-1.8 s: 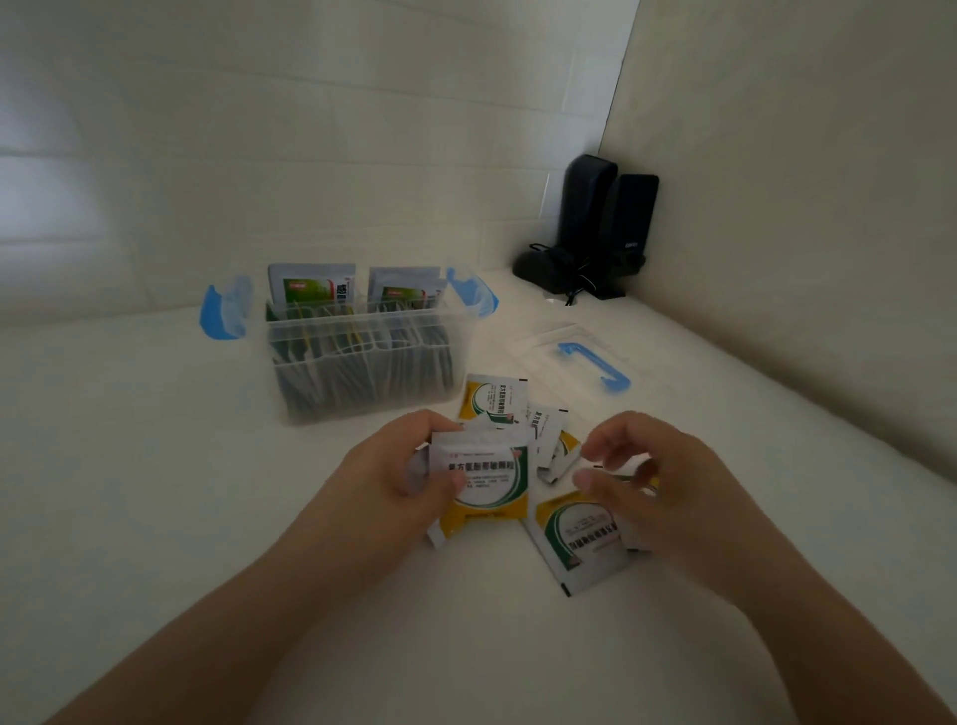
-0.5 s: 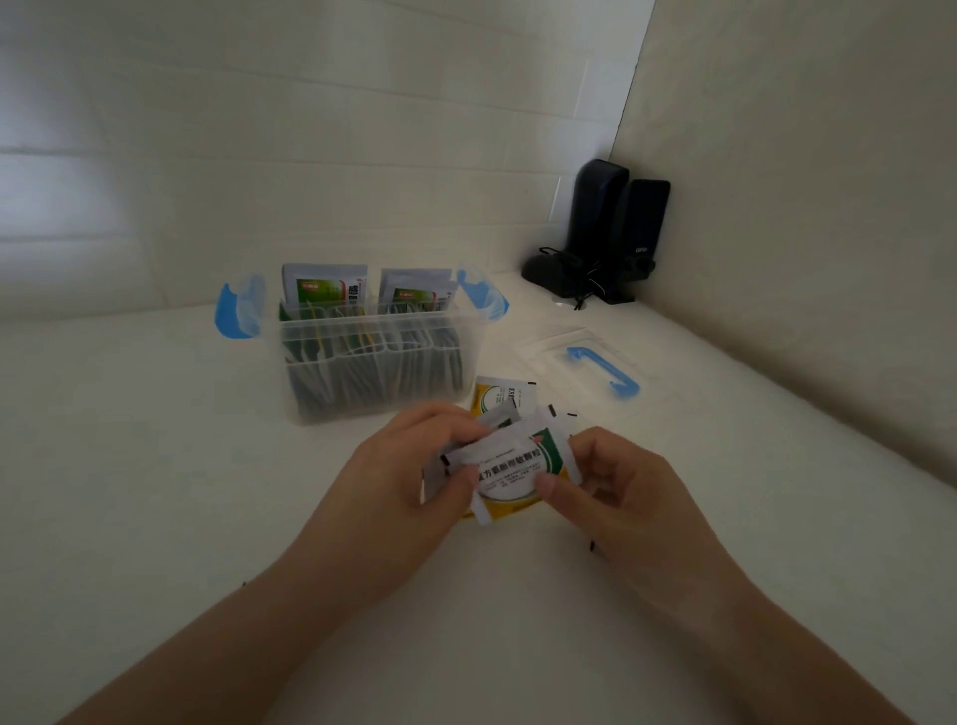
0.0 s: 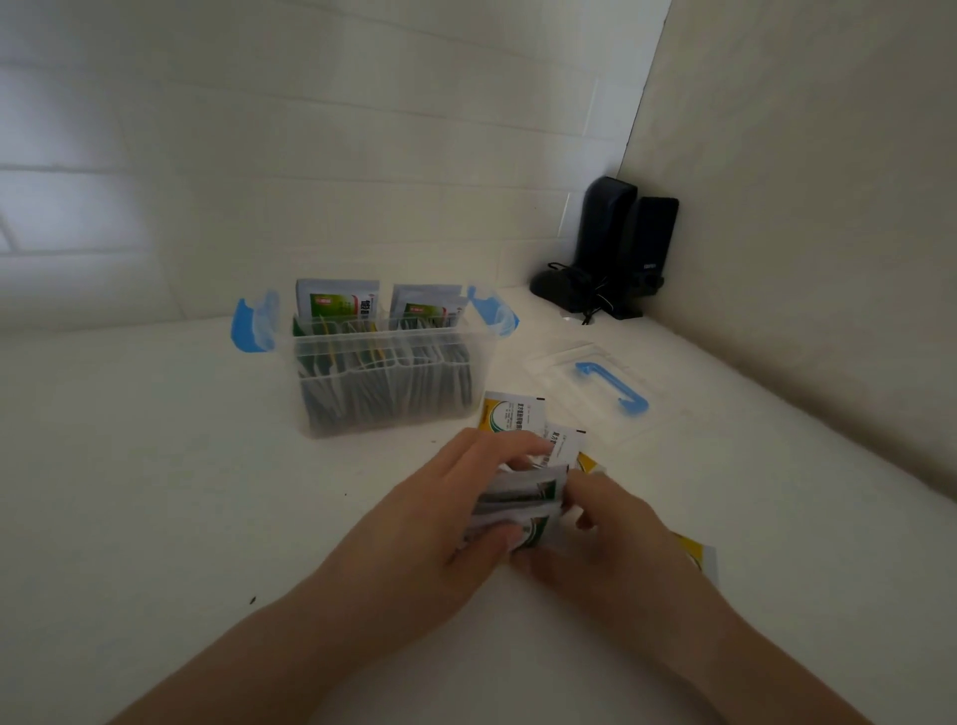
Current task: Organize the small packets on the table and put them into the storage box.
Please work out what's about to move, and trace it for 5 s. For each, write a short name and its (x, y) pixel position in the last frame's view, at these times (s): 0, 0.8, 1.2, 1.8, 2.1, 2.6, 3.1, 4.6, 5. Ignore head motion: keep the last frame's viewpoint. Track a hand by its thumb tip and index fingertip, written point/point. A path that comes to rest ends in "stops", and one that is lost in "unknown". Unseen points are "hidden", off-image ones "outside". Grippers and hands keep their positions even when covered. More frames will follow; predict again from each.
stack of white and yellow packets: (516, 501) (507, 327) (452, 264) (418, 286) (412, 309) hidden hidden hidden hidden
small stack of white and yellow packets: (520, 422) (520, 422) (520, 422) (520, 422) (520, 422) (520, 422) (524, 428) (488, 440) (479, 427)
white and yellow packet: (585, 465) (585, 465) (585, 465) (585, 465) (585, 465) (585, 465) (585, 465) (570, 496) (614, 449)
left hand: (526, 521)/(560, 446) (517, 305)/(513, 340) (411, 302)/(452, 298) (406, 311)/(369, 339) (408, 305)/(381, 336) (403, 296)/(403, 302) (523, 458)/(533, 403) (476, 427)/(477, 427) (472, 420)/(473, 419)

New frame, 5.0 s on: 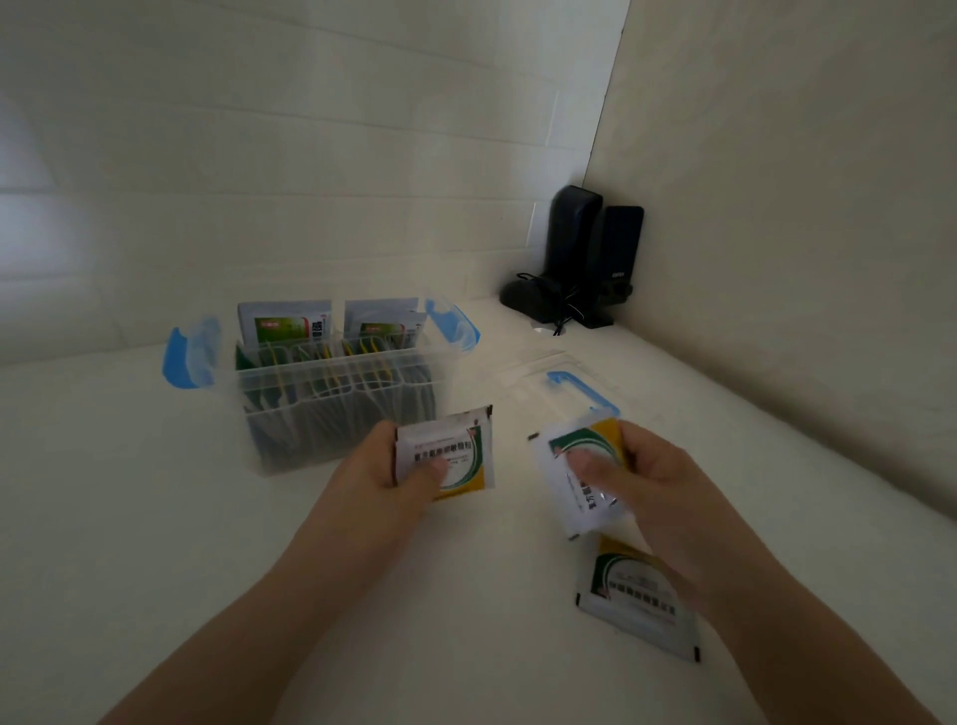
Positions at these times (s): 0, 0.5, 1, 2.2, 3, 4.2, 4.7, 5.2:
small stack of white and yellow packets: (446, 456) (480, 483) (465, 457) (472, 470) (488, 479) (484, 474) (557, 351) (434, 280)
white and yellow packet: (586, 474) (554, 490) (516, 501) (474, 474) hidden hidden hidden hidden
white and yellow packet: (639, 596) (639, 596) (639, 596) (604, 612) (497, 496) (489, 476) hidden hidden
left hand: (438, 449)/(438, 449) (486, 484)/(485, 486) (465, 466)/(481, 446) (473, 468)/(479, 439) (493, 481)/(504, 438) (467, 435)/(459, 466) (516, 340)/(500, 382) (413, 340)/(438, 347)
right hand: (564, 456)/(558, 463) (557, 472)/(549, 458) (542, 479)/(551, 480) (556, 629)/(536, 541) (501, 501)/(516, 471) (481, 505)/(502, 453) (513, 351)/(517, 344) (425, 276)/(441, 274)

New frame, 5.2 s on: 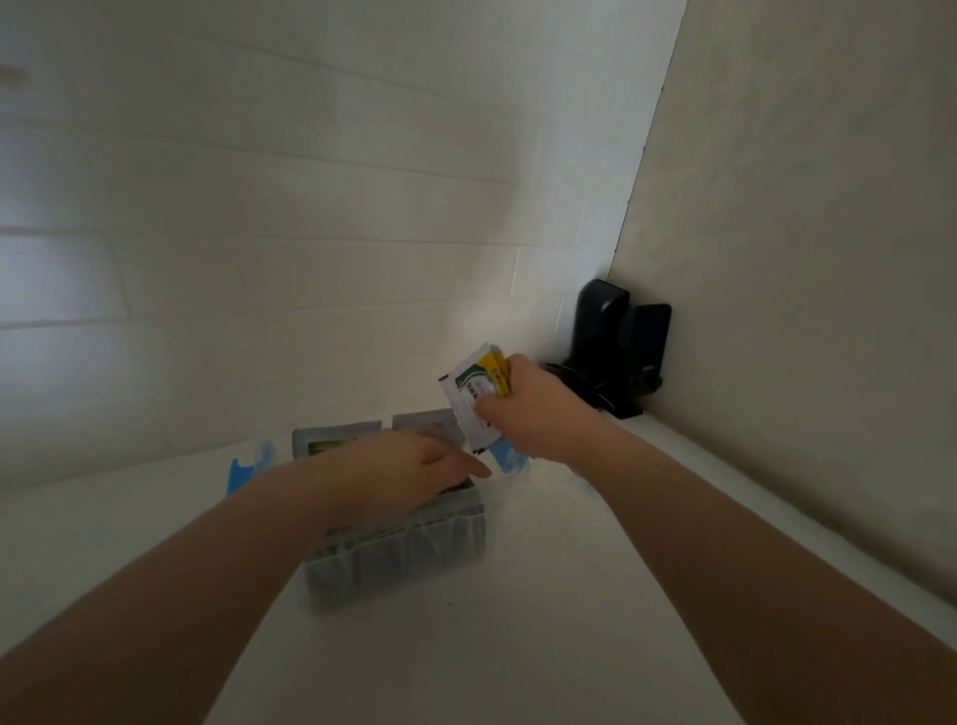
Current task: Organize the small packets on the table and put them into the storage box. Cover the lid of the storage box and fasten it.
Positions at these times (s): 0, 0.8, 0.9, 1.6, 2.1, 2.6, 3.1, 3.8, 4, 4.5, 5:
small stack of white and yellow packets: (480, 396) (454, 442) (455, 447) hidden hidden hidden hidden hidden hidden hidden hidden
clear lid with blue handle: (613, 504) (613, 504) (613, 504) (613, 504) (613, 504) (646, 522) (517, 420) (396, 452) (416, 483) (462, 522) (463, 518)
clear storage box with blue latches: (392, 535) (392, 535) (392, 535) (392, 535) (392, 535) (392, 535) (392, 535) (392, 535) (413, 566) (460, 624) (467, 627)
left hand: (463, 464)/(484, 464) (450, 446)/(446, 478) (449, 444)/(448, 467) (447, 451)/(465, 466) (575, 576)/(605, 568) (538, 603)/(551, 535) (434, 470)/(404, 415) (302, 473)/(257, 424) (302, 503)/(276, 451) (325, 529)/(303, 466) (360, 530)/(318, 445)
right hand: (475, 397)/(487, 390) (443, 478)/(471, 436) (448, 473)/(461, 442) (456, 451)/(452, 430) (615, 593)/(626, 554) (723, 592)/(723, 583) (715, 500)/(705, 447) (506, 437)/(493, 417) (534, 469)/(527, 461) (584, 523)/(555, 506) (609, 498)/(582, 463)

